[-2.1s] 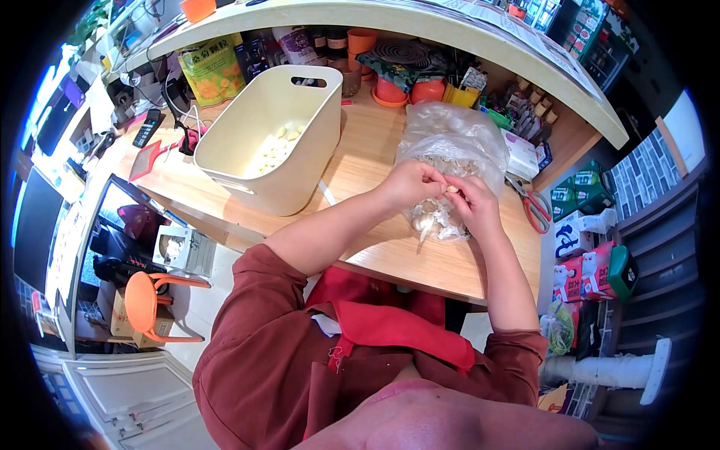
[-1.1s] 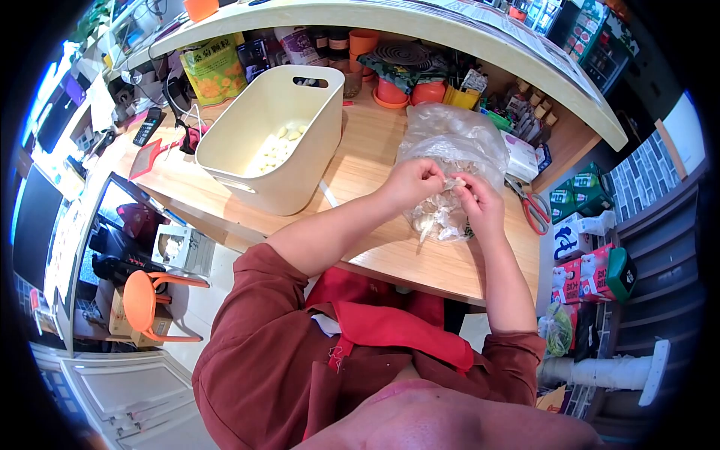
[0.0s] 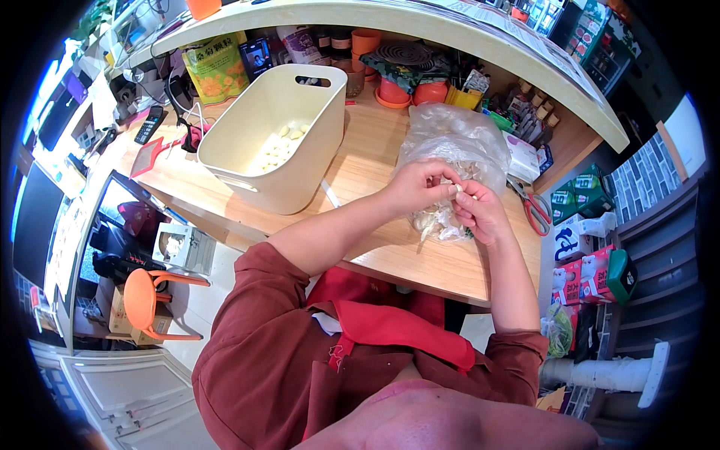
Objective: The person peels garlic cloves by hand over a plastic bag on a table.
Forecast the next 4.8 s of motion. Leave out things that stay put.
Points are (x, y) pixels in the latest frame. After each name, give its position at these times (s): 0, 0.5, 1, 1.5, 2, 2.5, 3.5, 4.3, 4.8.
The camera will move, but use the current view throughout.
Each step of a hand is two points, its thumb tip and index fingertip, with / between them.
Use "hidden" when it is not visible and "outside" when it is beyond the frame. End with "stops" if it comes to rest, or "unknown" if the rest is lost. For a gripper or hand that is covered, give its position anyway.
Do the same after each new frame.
left hand: (453, 191)/(456, 184) (451, 184)/(453, 183) (445, 185)/(448, 181) stops
right hand: (460, 194)/(457, 193) (454, 191)/(453, 184) (447, 194)/(451, 187) stops

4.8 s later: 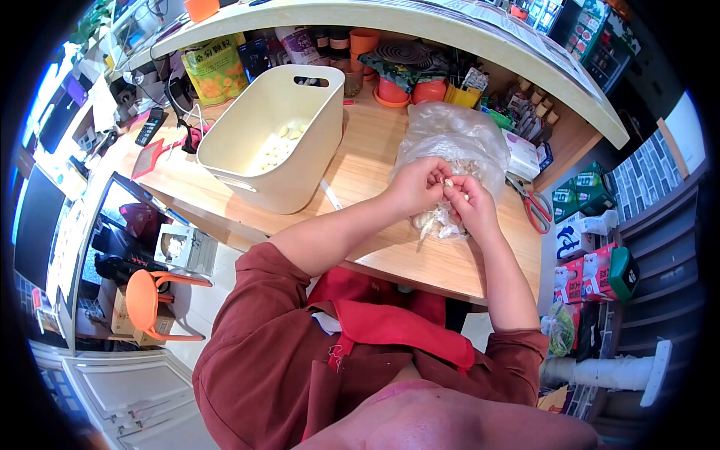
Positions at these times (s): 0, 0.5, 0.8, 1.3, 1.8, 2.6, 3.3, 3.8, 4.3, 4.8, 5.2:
garlic clove: (449, 182) (447, 183) (446, 184) (446, 183) (453, 183) (452, 181) (451, 183) (451, 182) (451, 182) (467, 174) (459, 178)
small peeled garlic clove: (466, 197) hidden hidden hidden (470, 194) (469, 193) (468, 194) (467, 194) (469, 193) (483, 192) (474, 193)
left hand: (440, 188)/(447, 177) (442, 189)/(446, 177) (440, 187)/(445, 176) (436, 184)/(445, 176) (444, 183)/(450, 177) (446, 180)/(450, 177) (445, 182)/(447, 177) (445, 182)/(444, 176) (443, 180)/(439, 177) (432, 169)/(434, 167) (444, 174)/(445, 169)
right hand: (446, 189)/(446, 185) (446, 190)/(445, 187) (446, 190)/(444, 187) (449, 190)/(445, 184) (451, 190)/(451, 185) (449, 188)/(449, 184) (448, 187)/(449, 186) (448, 188)/(448, 186) (449, 185)/(448, 183) (468, 179)/(465, 168) (457, 182)/(455, 174)

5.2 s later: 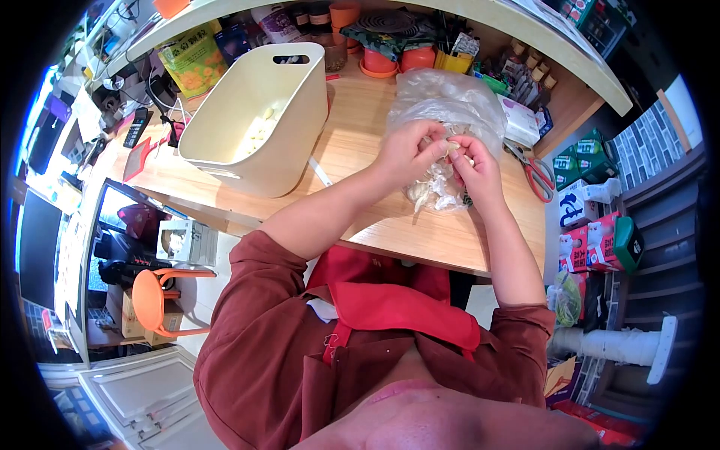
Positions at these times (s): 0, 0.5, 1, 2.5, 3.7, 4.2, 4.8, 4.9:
garlic clove: (453, 146) (452, 147) (447, 151) (450, 151) (445, 155) (450, 151) (441, 153) (441, 154)
left hand: (437, 142)/(438, 138) (442, 147)/(442, 139) (443, 157)/(443, 145) (433, 140)/(436, 135) (439, 147)/(434, 143) (438, 143)/(437, 137) (441, 154)/(445, 149) (442, 155)/(445, 150)
right hand: (452, 151)/(449, 142) (451, 151)/(448, 142) (447, 152)/(445, 152) (452, 159)/(451, 148) (439, 163)/(445, 152) (448, 158)/(445, 146) (442, 165)/(439, 147) (443, 165)/(439, 148)

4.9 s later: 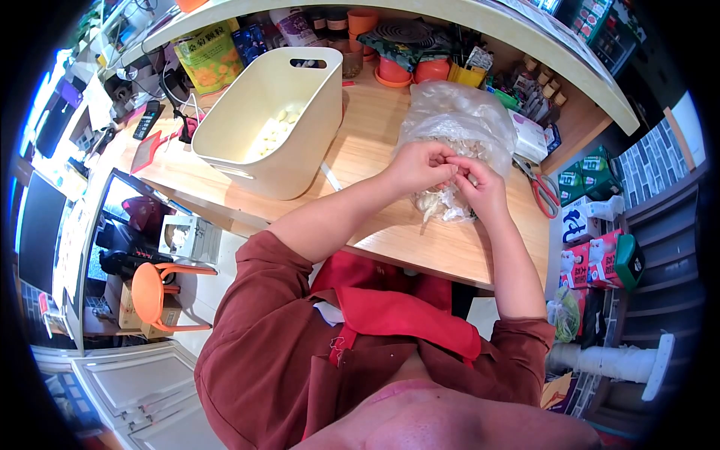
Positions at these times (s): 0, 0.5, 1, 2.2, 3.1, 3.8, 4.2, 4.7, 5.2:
garlic clove: (452, 166) (453, 169) (452, 172) (454, 168) (468, 156) (459, 160) (463, 159) (459, 156) (453, 157)
right hand: (453, 177)/(451, 160) (452, 179)/(451, 162) (453, 180)/(450, 165) (452, 175)/(457, 163) (470, 164)/(470, 153) (463, 169)/(463, 158) (466, 167)/(467, 159) (465, 170)/(468, 161) (462, 171)/(461, 164)

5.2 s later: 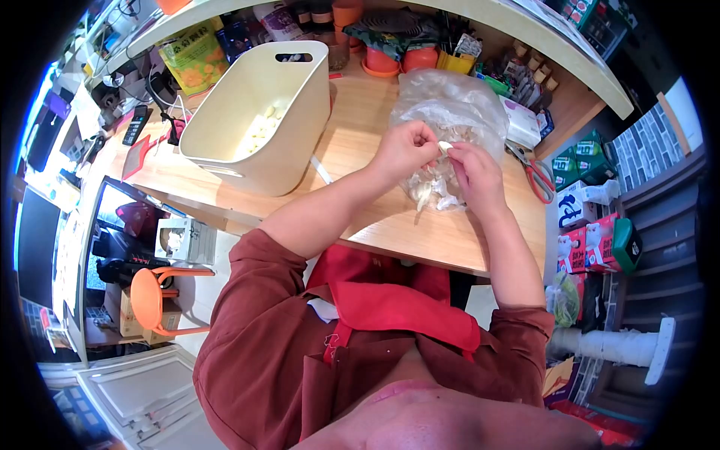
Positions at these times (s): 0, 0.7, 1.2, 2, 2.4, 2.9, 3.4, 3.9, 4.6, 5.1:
garlic clove: (444, 145) (465, 138) (465, 153) (307, 198) (375, 280) (383, 273) (391, 265) (400, 256) hidden hidden
partial garlic bulb with stem: (421, 192) (421, 192) (421, 192) (421, 192) (421, 192) (421, 192) hidden hidden hidden (431, 157)
left hand: (436, 146)/(436, 147) (435, 148)/(435, 145) (435, 148)/(438, 145) (424, 164)/(427, 164) (436, 161)/(441, 158) (436, 159)/(437, 155) (435, 163)/(438, 159) (439, 189)/(430, 179) (430, 178)/(435, 173) (435, 139)/(434, 150)
right hand: (455, 159)/(453, 152) (471, 148)/(472, 141) (475, 144)/(468, 137) (340, 79)/(337, 79) (366, 225)/(366, 213) (421, 296)/(421, 294) (401, 255)/(403, 245) (388, 264)/(383, 262) (308, 103)/(297, 79) (447, 171)/(448, 159)

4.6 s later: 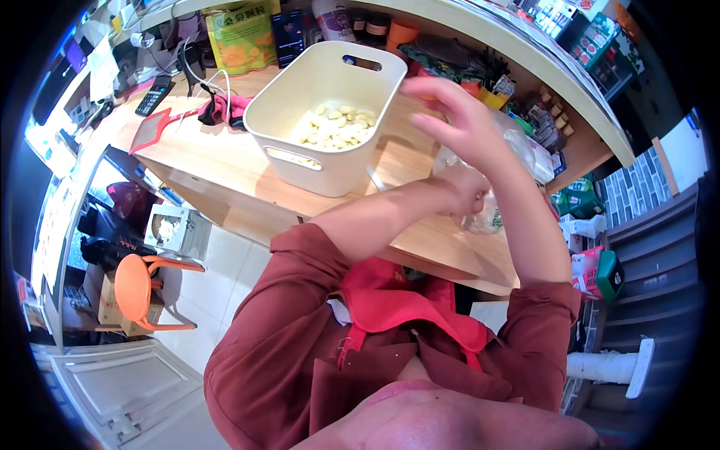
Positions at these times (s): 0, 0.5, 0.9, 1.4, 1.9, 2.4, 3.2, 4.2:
partial garlic bulb with stem: hidden (479, 183) (484, 185) (493, 184) (503, 180) (499, 179) (490, 177) (499, 178)
left hand: (476, 201)/(478, 197) (482, 168)/(477, 177) (484, 161)/(480, 169) (483, 171)/(479, 170) (470, 170)/(471, 170) (489, 170)/(496, 161) (489, 193)/(489, 172) (497, 182)/(488, 173)
right hand: (419, 117)/(410, 91) (488, 197)/(489, 187) (476, 193)/(479, 177) (483, 187)/(485, 175) (496, 185)/(499, 170) (491, 185)/(492, 172) (493, 181)/(485, 180) (499, 178)/(486, 189)

